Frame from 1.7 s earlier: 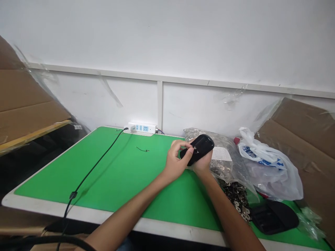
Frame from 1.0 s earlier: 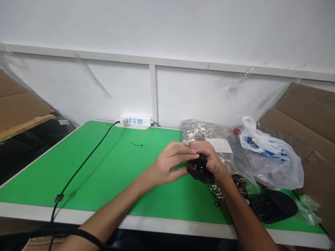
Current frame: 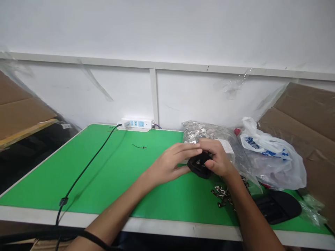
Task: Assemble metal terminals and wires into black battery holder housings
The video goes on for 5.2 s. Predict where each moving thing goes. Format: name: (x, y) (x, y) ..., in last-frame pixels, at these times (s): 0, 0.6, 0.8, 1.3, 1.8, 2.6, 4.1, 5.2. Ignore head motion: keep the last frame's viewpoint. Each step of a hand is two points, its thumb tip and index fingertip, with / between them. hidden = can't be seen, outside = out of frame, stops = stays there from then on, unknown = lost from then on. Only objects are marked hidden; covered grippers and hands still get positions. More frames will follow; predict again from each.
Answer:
black battery holder housing: (201, 165) (189, 139) (177, 129) (173, 129) (175, 132) (178, 134) (177, 148) (178, 149)
red wire with metal terminal: hidden hidden (199, 139) (183, 145) (184, 147) hidden hidden hidden
left hand: (192, 165)/(202, 151) (184, 141)/(183, 146) (179, 137)/(177, 136) (180, 140)/(174, 132) (185, 148)/(176, 133) (191, 155)/(180, 134) (177, 155)/(178, 149) (177, 137)/(186, 146)
right hand: (208, 164)/(200, 160) (214, 135)/(216, 130) (200, 141)/(203, 136) (187, 143)/(185, 140) (184, 146)/(184, 143) (182, 145)/(191, 141) (178, 160)/(174, 159) (174, 159)/(173, 159)

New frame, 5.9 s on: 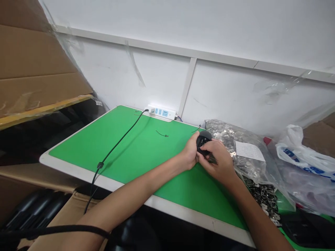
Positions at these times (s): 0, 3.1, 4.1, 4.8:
black battery holder housing: (205, 143) (223, 142) (216, 162) (216, 163)
left hand: (200, 132)/(211, 140) (227, 146)/(226, 137) (222, 152)/(224, 169) (219, 154)/(224, 168)

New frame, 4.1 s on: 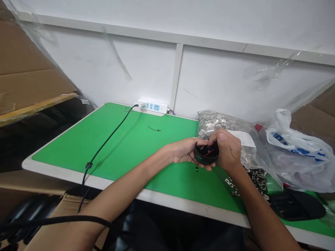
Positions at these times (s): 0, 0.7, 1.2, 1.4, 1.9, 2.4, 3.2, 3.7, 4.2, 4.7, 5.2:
black battery holder housing: (206, 152) (206, 154) (205, 153) (207, 150) (202, 125) (204, 126) (206, 128) (206, 125) (208, 123) (207, 125) (204, 127)
red wire with metal terminal: (208, 153) (208, 154) (208, 153) (208, 150) hidden hidden hidden hidden (204, 136) (207, 139) (205, 142)
left hand: (212, 142)/(214, 159) (210, 145)/(215, 158) (210, 143)/(214, 158) (211, 140)/(214, 154) (202, 126)/(205, 122) (203, 130)/(205, 127) (205, 131)/(208, 130) (205, 129)/(209, 130) (205, 126)/(210, 123) (209, 127)/(212, 124) (208, 132)/(209, 122)
right hand: (221, 136)/(210, 147) (219, 136)/(211, 147) (220, 137)/(213, 149) (223, 134)/(213, 142) (205, 132)/(205, 132) (207, 131)/(206, 132) (210, 133)/(209, 135) (211, 131)/(210, 131) (211, 131)/(209, 130) (209, 130)/(207, 134) (209, 131)/(206, 136)

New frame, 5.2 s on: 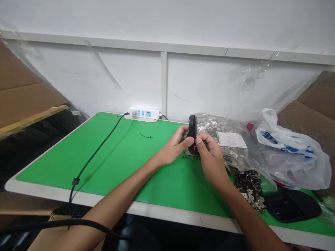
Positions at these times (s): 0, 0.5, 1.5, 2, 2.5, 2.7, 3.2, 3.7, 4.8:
black battery holder housing: (193, 133) (192, 133) (191, 135) (191, 142) (192, 141) (192, 139) (192, 141) (192, 140) (194, 147)
red wire with metal terminal: (195, 149) (194, 149) (190, 148) (187, 150) (190, 151) (187, 149) stops
left hand: (195, 139)/(198, 128) (193, 137)/(198, 130) (187, 133)/(190, 125) (188, 134)/(193, 130) (193, 136)/(191, 127) (187, 131)/(192, 127) (187, 132)/(193, 129) (188, 128)/(196, 129) (193, 131)/(200, 140)
right hand: (197, 137)/(196, 142) (198, 138)/(195, 142) (195, 142)/(193, 141) (197, 144)/(191, 145) (197, 144)/(193, 146) stops

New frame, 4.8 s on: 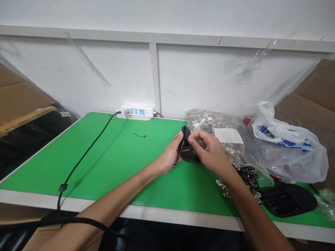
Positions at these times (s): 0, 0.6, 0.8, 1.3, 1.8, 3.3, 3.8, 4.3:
black battery holder housing: (188, 145) (185, 141) (183, 141) (179, 139) (182, 141) (190, 150) (205, 140) (202, 142)
red wire with metal terminal: (180, 148) (174, 147) (173, 147) (170, 146) hidden hidden hidden hidden
left hand: (186, 129)/(195, 137) (182, 125)/(193, 137) (181, 125)/(192, 139) (178, 124)/(190, 133) (184, 133)/(193, 127) (199, 161)/(190, 127) (198, 143)/(199, 142) (198, 142)/(197, 144)
right hand: (190, 140)/(188, 143) (192, 136)/(186, 133) (192, 138)/(184, 136) (187, 147)/(175, 136) (209, 130)/(202, 121) (201, 132)/(184, 144) unknown

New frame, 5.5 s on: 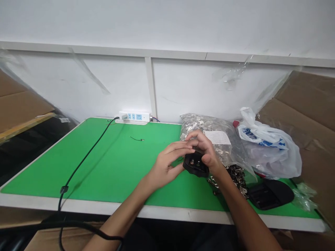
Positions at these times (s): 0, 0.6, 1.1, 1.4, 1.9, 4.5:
black battery holder housing: (196, 163) (199, 164) (196, 158) (197, 161) (183, 167) hidden
left hand: (189, 162)/(197, 153) (189, 163)/(197, 154) (189, 161)/(192, 151) (187, 161)/(193, 150) (170, 163)/(174, 167) (151, 180)/(156, 171)
right hand: (207, 156)/(187, 141) (208, 160)/(185, 138) (201, 146)/(180, 134) (203, 145)/(179, 129) (191, 148)/(182, 135) unknown

